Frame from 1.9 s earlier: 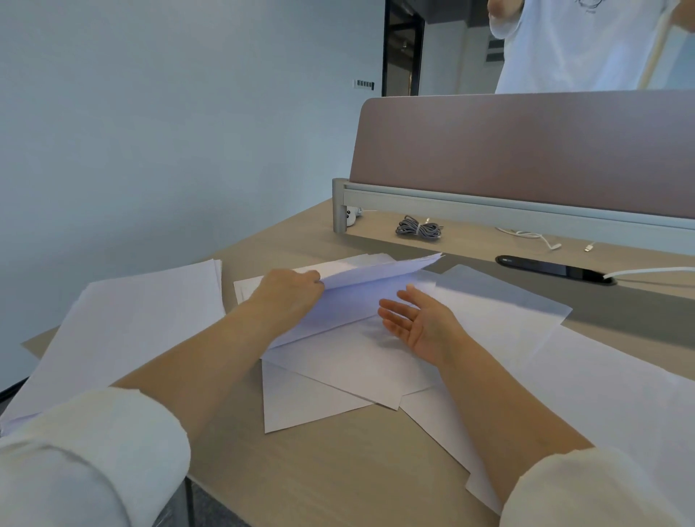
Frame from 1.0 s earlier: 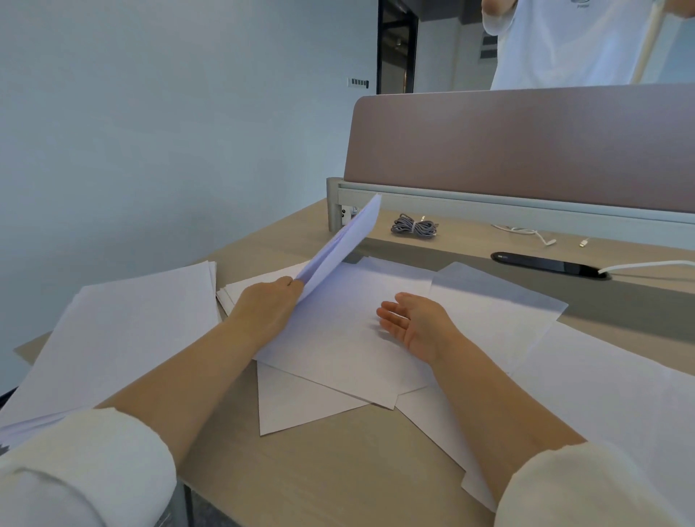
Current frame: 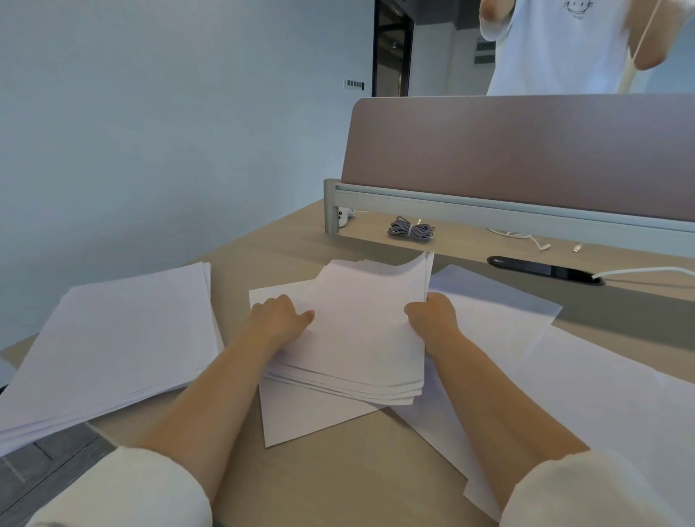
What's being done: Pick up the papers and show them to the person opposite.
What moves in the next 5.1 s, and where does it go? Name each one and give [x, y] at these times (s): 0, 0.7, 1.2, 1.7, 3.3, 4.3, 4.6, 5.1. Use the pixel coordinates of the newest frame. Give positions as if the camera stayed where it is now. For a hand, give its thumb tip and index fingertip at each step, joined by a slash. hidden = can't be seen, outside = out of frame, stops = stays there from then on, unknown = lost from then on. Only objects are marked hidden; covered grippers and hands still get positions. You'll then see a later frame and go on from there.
stack of white paper: [356, 326] [354, 332] [353, 310] [331, 359] [400, 276] [410, 309] [413, 313] [412, 316]
left hand: [311, 306]/[285, 305] [308, 306]/[290, 312] [295, 312]/[297, 304] [284, 339]/[275, 343] [336, 256]/[329, 242] [319, 295]/[300, 281] [321, 299]/[298, 291] [324, 307]/[310, 317]
right hand: [409, 313]/[407, 314] [405, 299]/[404, 296] [403, 294]/[424, 283] [323, 361]/[326, 333] [519, 277]/[463, 260] [489, 311]/[486, 300] [487, 303]/[493, 306] [487, 299]/[507, 298]

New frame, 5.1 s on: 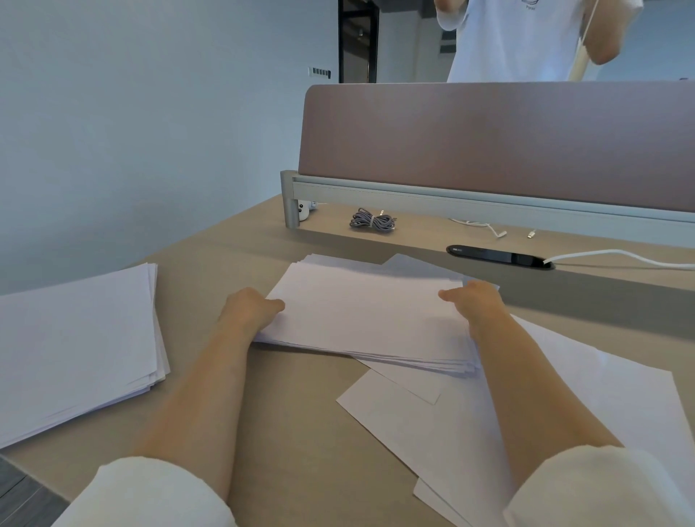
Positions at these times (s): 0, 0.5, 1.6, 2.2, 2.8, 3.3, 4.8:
stack of white paper: [369, 310] [374, 291] [364, 304] [355, 302] [359, 292] [363, 289] [379, 282]
left hand: [278, 305]/[265, 317] [281, 293]/[262, 306] [319, 341]/[294, 300] [285, 290]/[263, 303] [289, 283]/[292, 283] [296, 296]/[276, 298] [284, 271]/[243, 259]
right hand: [441, 289]/[461, 287] [445, 284]/[451, 283] [384, 318]/[387, 282] [364, 350]/[361, 307] [360, 347]/[361, 302] [391, 303]/[379, 294] [395, 297]/[376, 280]

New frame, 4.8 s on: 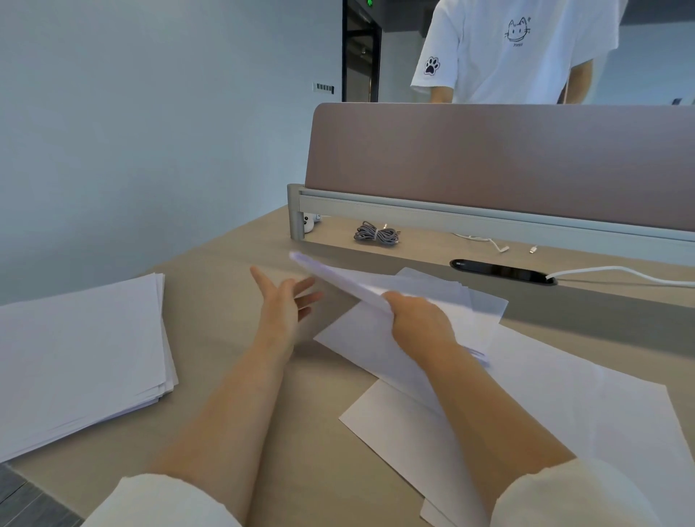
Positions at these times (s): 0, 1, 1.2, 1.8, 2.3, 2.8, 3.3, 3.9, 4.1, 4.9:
stack of white paper: [386, 296] [408, 320] [409, 334] [413, 335] [448, 353] [450, 420] [467, 427] [544, 425] [543, 452] [500, 439]
left hand: [292, 283]/[252, 271] [303, 294]/[306, 299] [353, 328]/[341, 313] [347, 348]/[342, 314] [373, 318]/[377, 329] [397, 370]/[374, 358] [415, 375]/[418, 366] [468, 387]/[473, 379] [458, 401]/[440, 415] [444, 381]/[407, 367]
right hand: [402, 311]/[382, 293] [460, 331]/[466, 329] [470, 328]/[479, 332] [463, 323]/[465, 321] [521, 370]/[512, 357] [554, 402]/[560, 397] [561, 408]/[569, 410] [624, 418]/[623, 416] [624, 439]/[637, 424] [573, 403]/[590, 423]

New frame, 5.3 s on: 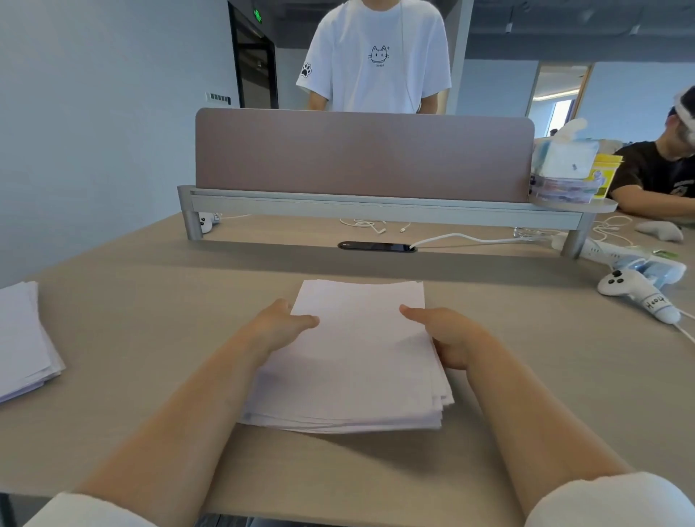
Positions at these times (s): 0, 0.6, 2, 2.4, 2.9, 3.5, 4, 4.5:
stack of white paper: [356, 351] [298, 305] outside outside [30, 322] [301, 239] [354, 208] [356, 207]
left hand: [316, 313]/[291, 299] [243, 298]/[249, 291] outside outside outside [251, 238]/[251, 207] [257, 145]/[297, 173] [257, 128]/[303, 139]
right hand: [396, 312]/[393, 326] [354, 270]/[346, 271] outside/[29, 319] [11, 338]/[50, 309] [75, 292]/[131, 297] [344, 217]/[344, 206] [416, 170]/[416, 173] [413, 133]/[407, 145]

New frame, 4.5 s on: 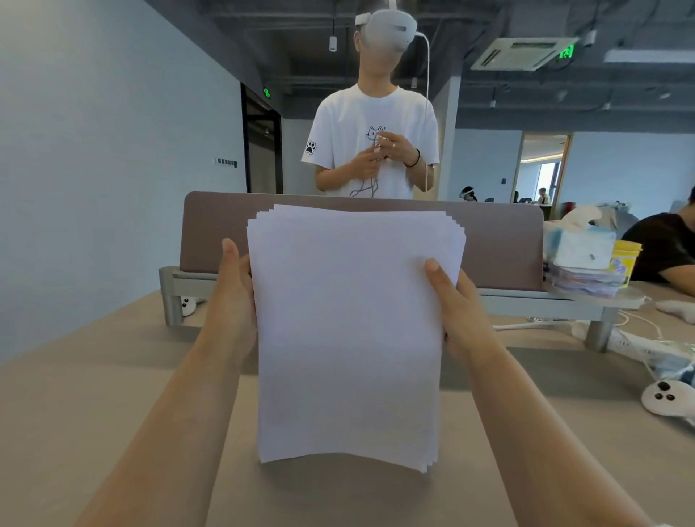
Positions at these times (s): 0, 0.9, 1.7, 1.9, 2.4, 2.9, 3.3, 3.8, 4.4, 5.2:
stack of white paper: [351, 331] [355, 343] [355, 345] [361, 328] [363, 329] [362, 337] [367, 325] [366, 325] [371, 328] [375, 335]
left hand: [234, 238]/[289, 248] [283, 205]/[282, 206] [314, 316]/[302, 295] [321, 301]/[302, 282] [321, 364]/[311, 329] [277, 338]/[317, 343] [285, 337]/[300, 360] [291, 347]/[308, 372] [278, 328]/[304, 352] [315, 204]/[305, 221]
right hand: [419, 252]/[411, 254] [437, 200]/[442, 231] [394, 344]/[397, 318] [404, 321]/[412, 305] [396, 378]/[398, 356] [397, 379]/[404, 359] [408, 369]/[410, 356] [399, 381]/[400, 366] [412, 360]/[417, 348] [436, 206]/[439, 240]

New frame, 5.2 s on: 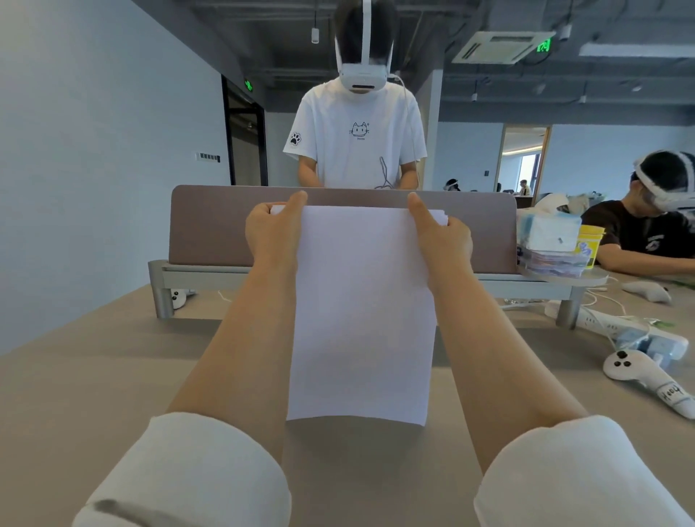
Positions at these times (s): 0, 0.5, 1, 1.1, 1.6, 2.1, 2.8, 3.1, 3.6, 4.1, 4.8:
left hand: [302, 193]/[293, 209] [291, 202]/[292, 212] [291, 186]/[290, 217] [288, 193]/[292, 235] [312, 226]/[306, 234] [289, 202]/[284, 205] [297, 186]/[295, 222] [321, 304]/[316, 290] [314, 321]/[315, 308] [329, 341]/[324, 322] [301, 293]/[285, 307]
right hand: [413, 193]/[417, 225] [435, 209]/[440, 226] [404, 212]/[419, 221] [392, 245]/[408, 240] [393, 256]/[406, 251] [428, 204]/[428, 215] [412, 201]/[414, 232] [380, 317]/[384, 301] [383, 327]/[387, 310] [383, 330]/[387, 321] [394, 286]/[423, 240]

